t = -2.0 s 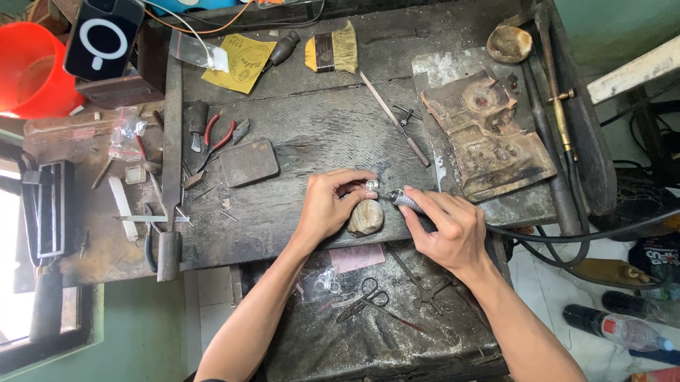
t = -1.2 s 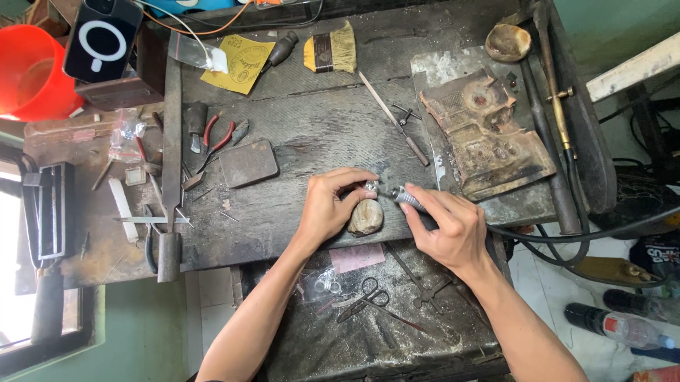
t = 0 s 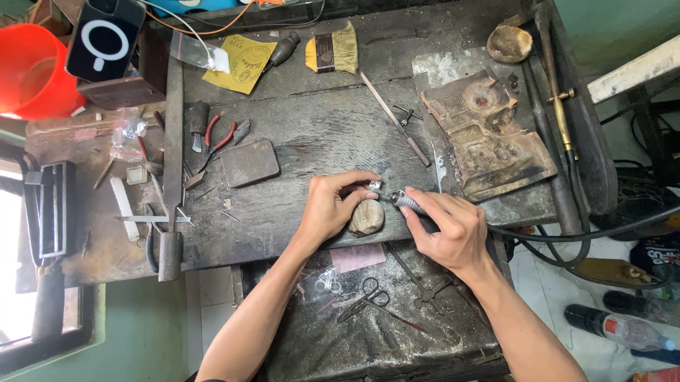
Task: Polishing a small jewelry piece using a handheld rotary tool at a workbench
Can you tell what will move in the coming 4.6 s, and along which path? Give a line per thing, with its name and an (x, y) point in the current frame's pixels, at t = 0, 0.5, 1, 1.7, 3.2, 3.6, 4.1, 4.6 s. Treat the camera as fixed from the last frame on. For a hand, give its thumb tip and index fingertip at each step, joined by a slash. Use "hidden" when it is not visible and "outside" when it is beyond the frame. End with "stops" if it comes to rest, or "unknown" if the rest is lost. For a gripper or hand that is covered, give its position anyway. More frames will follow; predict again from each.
right hand: (404, 205)/(405, 192) (405, 203)/(407, 190) (404, 200)/(408, 187) (403, 205)/(405, 191) (404, 202)/(403, 188) (411, 198)/(415, 184) stops

